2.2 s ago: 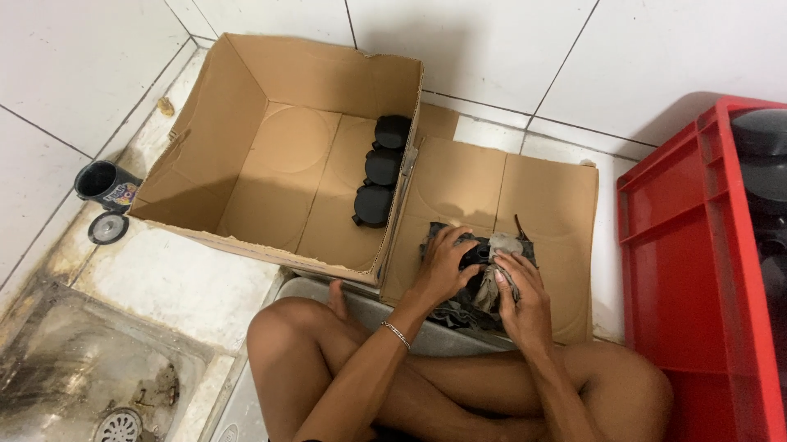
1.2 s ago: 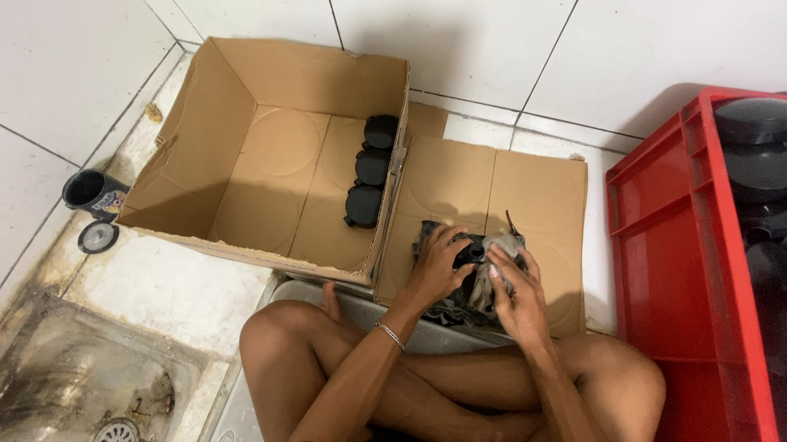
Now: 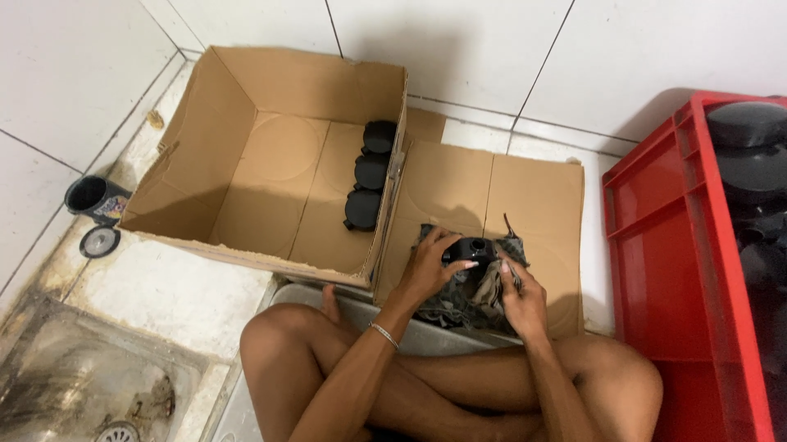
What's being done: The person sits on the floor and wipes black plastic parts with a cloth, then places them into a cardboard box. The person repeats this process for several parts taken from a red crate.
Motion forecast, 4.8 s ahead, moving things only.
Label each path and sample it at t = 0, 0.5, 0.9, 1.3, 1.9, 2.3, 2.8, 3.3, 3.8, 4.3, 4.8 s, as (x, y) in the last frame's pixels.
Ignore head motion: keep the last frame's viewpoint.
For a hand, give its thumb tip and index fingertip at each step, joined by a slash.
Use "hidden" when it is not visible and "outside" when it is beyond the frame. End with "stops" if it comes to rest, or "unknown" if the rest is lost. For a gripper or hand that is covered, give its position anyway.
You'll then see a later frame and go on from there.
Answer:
grey-beige wiping cloth: (494, 282) (482, 262) (491, 278) (484, 280) (484, 283) (493, 280) (487, 280) (486, 271) (484, 262) (487, 272) (488, 286)
right hand: (507, 263)/(499, 250) (482, 272)/(472, 258) (502, 265)/(497, 248) (496, 266)/(494, 247) (493, 268)/(492, 249) (513, 266)/(506, 249) (501, 266)/(493, 250) (494, 269)/(486, 254) (487, 274)/(478, 256) (494, 270)/(485, 253) (504, 269)/(498, 254)

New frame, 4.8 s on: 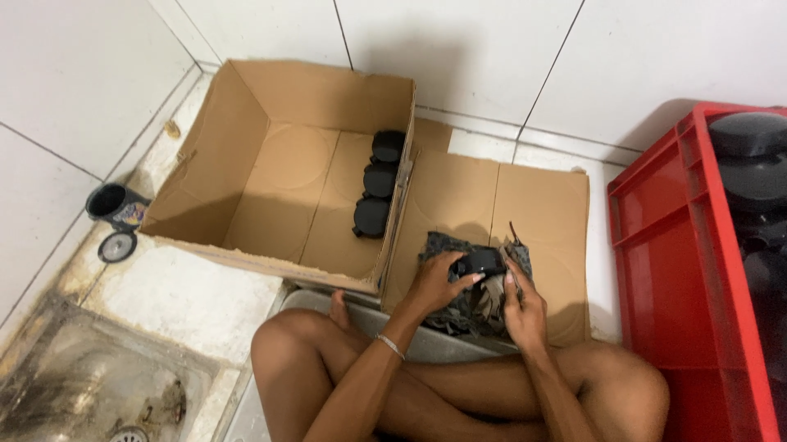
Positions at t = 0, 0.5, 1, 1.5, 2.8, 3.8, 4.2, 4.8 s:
black plastic part: (478, 264) (474, 266) (472, 272) (464, 279) (448, 259) (333, 219) (339, 248) (350, 259)
grey-beige wiping cloth: (496, 292) (494, 289) (507, 285) (482, 270) (512, 291) stops
left hand: (478, 278)/(468, 260) (472, 281)/(460, 262) (466, 302)/(469, 253) (474, 317)/(467, 263) (445, 301)/(449, 229) (326, 250)/(324, 212) (325, 247)/(328, 234) (332, 272)/(324, 266)
right hand: (511, 277)/(506, 261) (504, 280)/(499, 262) (530, 270)/(523, 254) (478, 279)/(470, 268) (462, 265)/(463, 228) (349, 254)/(342, 198) (364, 257)/(355, 239) (371, 260)/(370, 257)

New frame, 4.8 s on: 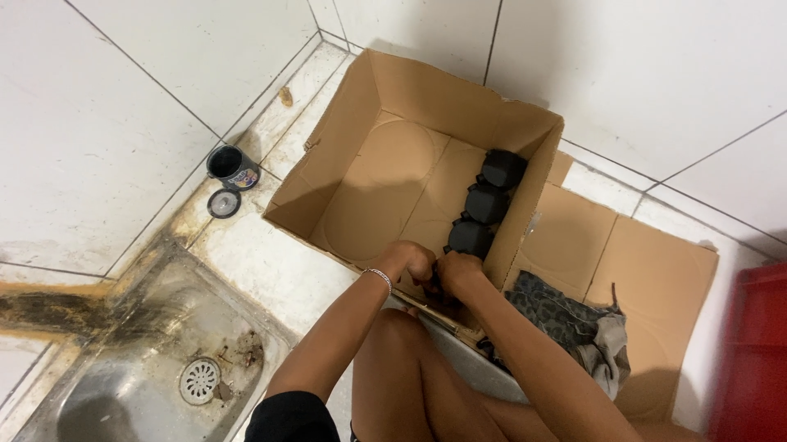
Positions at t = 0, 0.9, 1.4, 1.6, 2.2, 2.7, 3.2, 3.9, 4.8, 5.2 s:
black plastic part: (435, 281) (454, 292) stops
black plastic part: hidden hidden hidden hidden outside outside outside outside outside (630, 379)
left hand: (416, 290)/(407, 279) (461, 271)/(454, 269) (509, 262)/(513, 264) (557, 274)/(561, 273) outside outside outside outside (782, 386)/outside (625, 364)/(612, 328)
right hand: (454, 284)/(452, 280) (468, 272)/(480, 262) (517, 277)/(525, 262) (570, 293)/(580, 292) outside outside outside outside outside (646, 363)/(642, 344)

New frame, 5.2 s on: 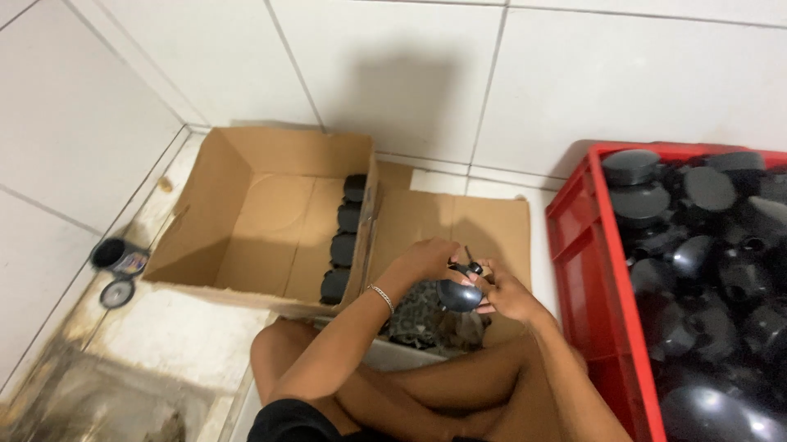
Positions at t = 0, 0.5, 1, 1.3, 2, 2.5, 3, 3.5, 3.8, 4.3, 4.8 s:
black plastic part: (461, 289) (438, 286) (429, 299) stops
grey-beige wiping cloth: (462, 327) (462, 327) (465, 295) (473, 296) (450, 297) (429, 315) (437, 309) (436, 324) (441, 315) (430, 321) (440, 306)
left hand: (465, 284)/(452, 262) (439, 315)/(430, 266) (424, 324)/(424, 273) (430, 323)/(422, 279) (424, 319)/(426, 284) (416, 313)/(424, 285) (426, 319)/(425, 285) (426, 317)/(426, 285) (430, 320)/(427, 284) (422, 318)/(427, 284) (424, 316)/(427, 282)
right hand: (468, 273)/(473, 265) (442, 283)/(451, 277) (439, 326)/(453, 292) (464, 298)/(479, 281) (443, 313)/(445, 292) (427, 337)/(415, 310) (430, 325)/(434, 297) (433, 353)/(429, 314) (436, 327)/(446, 300) (422, 346)/(421, 312) (434, 314)/(444, 290)

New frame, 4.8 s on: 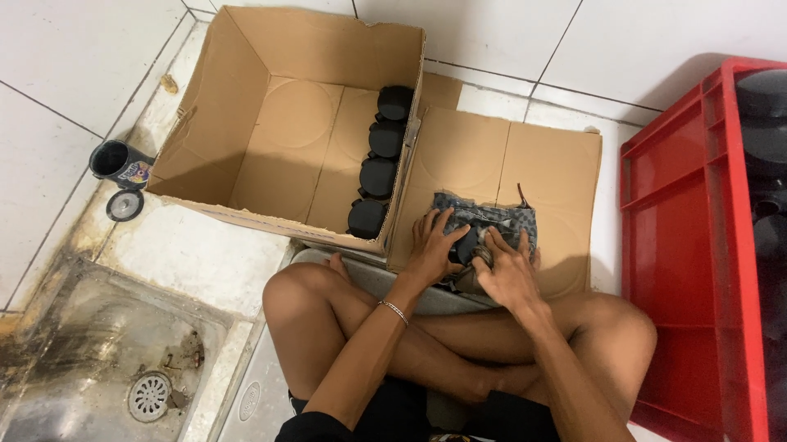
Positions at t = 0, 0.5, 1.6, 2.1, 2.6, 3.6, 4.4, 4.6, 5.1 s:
grey-beige wiping cloth: (482, 255) (479, 274) (484, 258) (474, 273) (467, 260) (471, 274) (473, 273) (481, 264) (468, 266)
right hand: (476, 263)/(488, 238) (468, 303)/(474, 268) (477, 265)/(492, 241) (462, 302)/(467, 265) (457, 281)/(459, 249) (461, 302)/(468, 262) (466, 306)/(471, 265) (477, 278)/(493, 247) (460, 298)/(457, 260)

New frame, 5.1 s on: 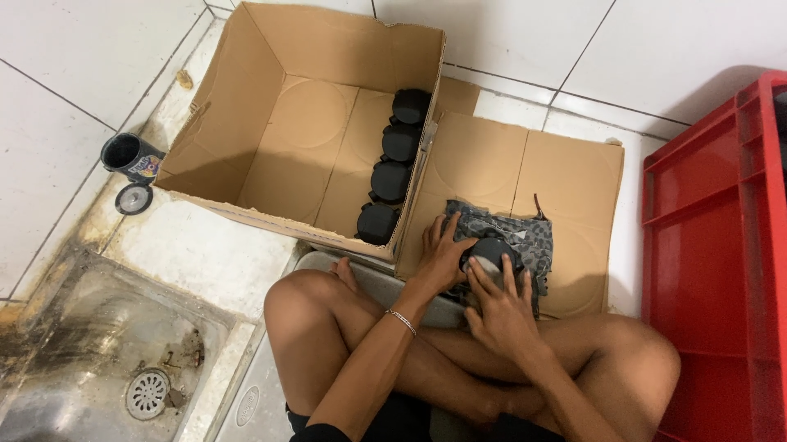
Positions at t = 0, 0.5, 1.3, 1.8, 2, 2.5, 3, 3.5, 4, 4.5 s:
grey-beige wiping cloth: (480, 277) (495, 267) (497, 270) (504, 282) (506, 280) (527, 263) (505, 265) (521, 262) (515, 271) (515, 273)
left hand: (469, 272)/(474, 244) (483, 270)/(477, 238) (486, 272)/(473, 232) (482, 272)/(467, 239) (481, 273)/(481, 235) (487, 262)/(487, 231) (479, 261)/(483, 232) (491, 275)/(498, 246) (490, 267)/(495, 241) (489, 268)/(491, 240)
right hand: (470, 310)/(468, 271) (491, 269)/(501, 242) (490, 283)/(505, 254) (520, 259)/(517, 240) (524, 258)/(522, 239) (547, 258)/(548, 228) (514, 254)/(515, 235) (507, 247)/(523, 240) (508, 265)/(505, 250) (507, 273)/(508, 254)

